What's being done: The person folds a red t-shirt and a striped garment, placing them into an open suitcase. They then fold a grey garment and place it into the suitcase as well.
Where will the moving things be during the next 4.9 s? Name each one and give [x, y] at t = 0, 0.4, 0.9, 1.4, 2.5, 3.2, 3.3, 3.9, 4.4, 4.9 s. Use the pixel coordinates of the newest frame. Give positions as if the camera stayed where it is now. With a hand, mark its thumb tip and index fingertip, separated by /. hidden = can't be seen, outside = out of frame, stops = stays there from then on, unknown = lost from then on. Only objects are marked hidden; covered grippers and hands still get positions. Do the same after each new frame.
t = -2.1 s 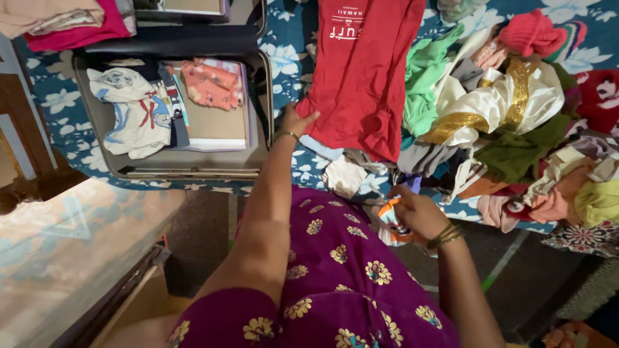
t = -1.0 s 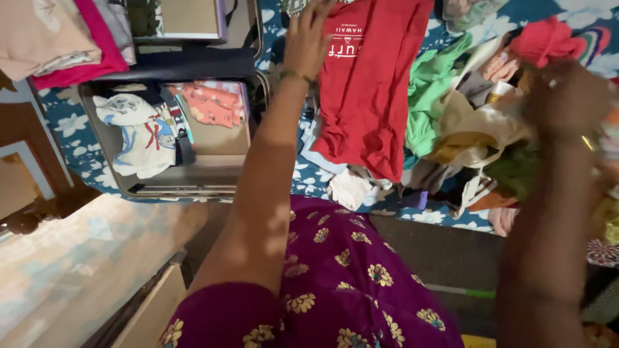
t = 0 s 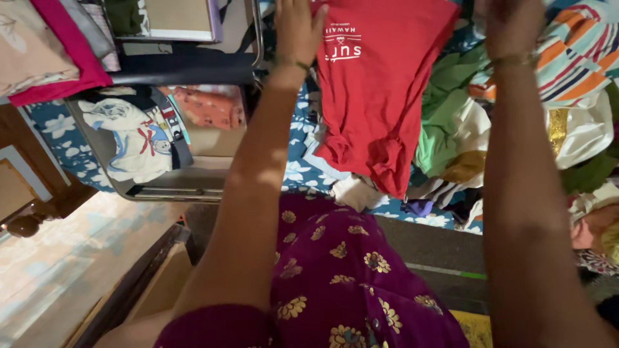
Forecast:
red t-shirt: [377, 92] [378, 105] [376, 116] [364, 132] [367, 138] [357, 158] [353, 154] stops
orange and white striped garment: [561, 60] [561, 60] [561, 60] [561, 60] [561, 60] [491, 124] [455, 159] [408, 185] [335, 164] [391, 191]
left hand: [325, 5]/outside [394, 175]/[385, 148] [417, 193]/[410, 170] [401, 188]/[391, 173] [335, 177]/[319, 168] [360, 223]/[351, 201] [367, 276]/[351, 219] [318, 346]/[330, 319] outside outside
right hand: [494, 7]/[491, 2] [408, 170]/[410, 158] [403, 184]/[430, 159] [421, 209]/[424, 194] [441, 185]/[434, 164] [528, 296]/[543, 294] [504, 337]/[511, 322] outside outside outside

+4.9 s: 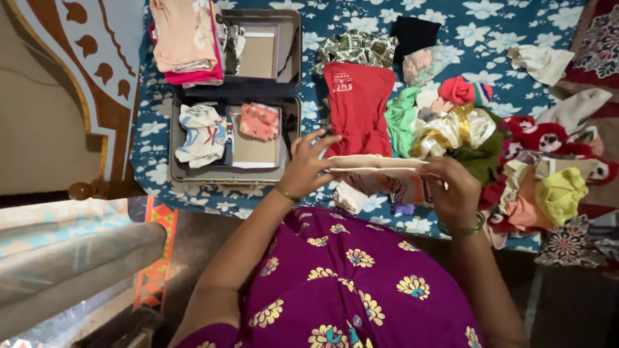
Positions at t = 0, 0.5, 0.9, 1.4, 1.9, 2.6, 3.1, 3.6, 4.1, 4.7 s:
orange and white striped garment: [385, 176] [390, 162] [395, 179] [386, 200] [379, 161] [348, 178] [375, 127] [392, 62] [365, 82] [375, 80]
left hand: [337, 178]/[340, 168] [340, 153]/[340, 135] [365, 206]/[384, 197] [372, 205]/[390, 203] [362, 183]/[385, 162] [348, 169]/[341, 153] [371, 123]/[374, 108] [356, 103]/[353, 97] [347, 102]/[354, 102] [355, 85]/[349, 83]
right hand: [423, 173]/[423, 168] [436, 157]/[440, 150] [408, 170]/[405, 165] [381, 184]/[375, 162] [376, 190]/[370, 167] [366, 185]/[383, 155] [383, 130]/[386, 123] [404, 70]/[405, 63] [378, 78]/[376, 76] [392, 91]/[392, 88]

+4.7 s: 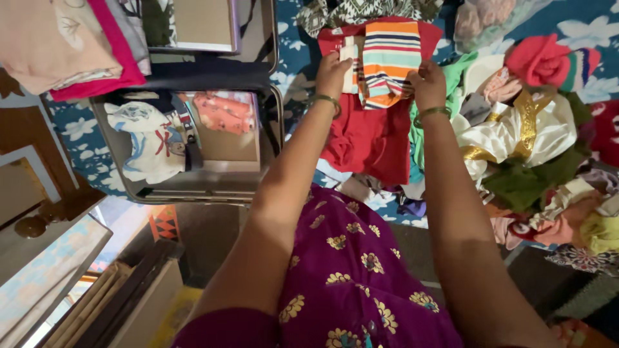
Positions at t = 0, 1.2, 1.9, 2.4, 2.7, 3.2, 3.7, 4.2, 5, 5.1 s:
red t-shirt: [372, 121] [380, 133] [387, 54] [391, 66] [388, 150] [292, 294] [146, 291] outside outside outside
left hand: [354, 58]/[346, 49] [332, 155]/[340, 140] [346, 54]/[337, 57] [352, 61]/[353, 56] [304, 119]/[343, 113] [268, 236]/[294, 207] [131, 233]/[162, 198] [25, 130]/[63, 96] outside outside
right hand: [411, 71]/[413, 63] [432, 146]/[425, 128] [438, 33]/[430, 36] [435, 49]/[430, 49] [453, 118]/[447, 106] [373, 242]/[363, 220] [225, 238]/[222, 207] [26, 21]/outside unknown

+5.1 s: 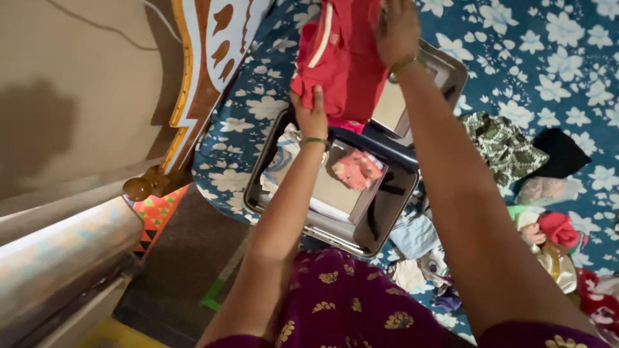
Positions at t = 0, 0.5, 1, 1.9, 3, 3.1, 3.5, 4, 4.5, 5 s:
red t-shirt: [343, 58] [371, 87] [416, 159] stops
grey cargo shorts: [453, 193] [453, 193] [453, 193] [419, 244] [457, 274] [466, 270] [484, 272] [481, 266] [444, 262] [427, 289]
left hand: [318, 87]/[297, 78] [317, 101]/[279, 104] [360, 214]/[343, 200] [425, 290]/[435, 287] [489, 347]/[503, 327] [498, 347]/[505, 329] outside outside outside outside
right hand: [380, 23]/[391, 1] [393, 207]/[402, 192] [449, 265]/[451, 253] outside/[501, 340] outside outside outside outside outside outside

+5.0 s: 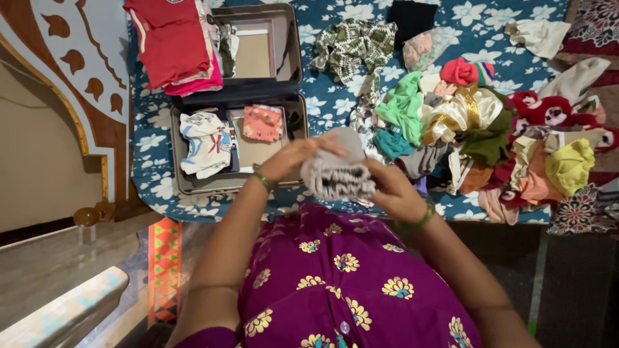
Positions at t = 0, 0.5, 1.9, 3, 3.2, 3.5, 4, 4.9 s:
grey cargo shorts: [337, 169] [358, 177] [357, 201] [308, 174] [311, 173] [312, 184] [321, 194] [329, 159]
left hand: [316, 148]/[337, 154] [344, 211]/[354, 216] [321, 165]/[329, 166] [310, 149]/[339, 146] [311, 149]/[340, 147] [300, 146]/[322, 144] [323, 181]/[323, 171] [348, 180]/[343, 172]
right hand: [361, 193]/[351, 174] [387, 134]/[383, 130] [366, 195]/[358, 194] [337, 172]/[355, 148] [341, 172]/[336, 163] [337, 185]/[334, 175] [341, 192]/[341, 180] [405, 190]/[405, 175]

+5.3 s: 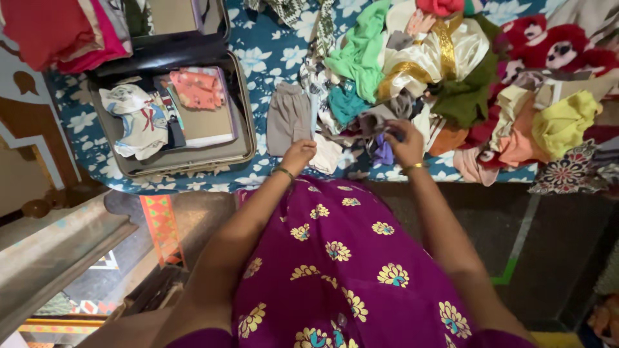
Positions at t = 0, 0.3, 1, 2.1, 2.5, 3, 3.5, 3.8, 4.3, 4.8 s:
grey buttoned vest: [385, 116] [395, 111] [320, 110] [222, 122] [196, 154] [250, 172] [219, 132] [190, 143] [173, 150] [204, 165]
left hand: [316, 150]/[317, 145] [331, 143]/[330, 128] [214, 134]/[206, 115] [118, 141]/[142, 132] [34, 124]/[45, 129] [247, 206]/[238, 173] [174, 167]/[174, 157] [137, 178]/[132, 163] [91, 153]/[98, 143] [151, 155]/[162, 154]
right hand: [387, 137]/[390, 127] [434, 124]/[440, 117] [450, 133]/[461, 119] [268, 151]/[274, 127] [324, 151]/[313, 120] [227, 124]/[218, 102] [287, 128]/[283, 115] [236, 134]/[244, 102] [252, 135]/[251, 134] [253, 162]/[251, 157]

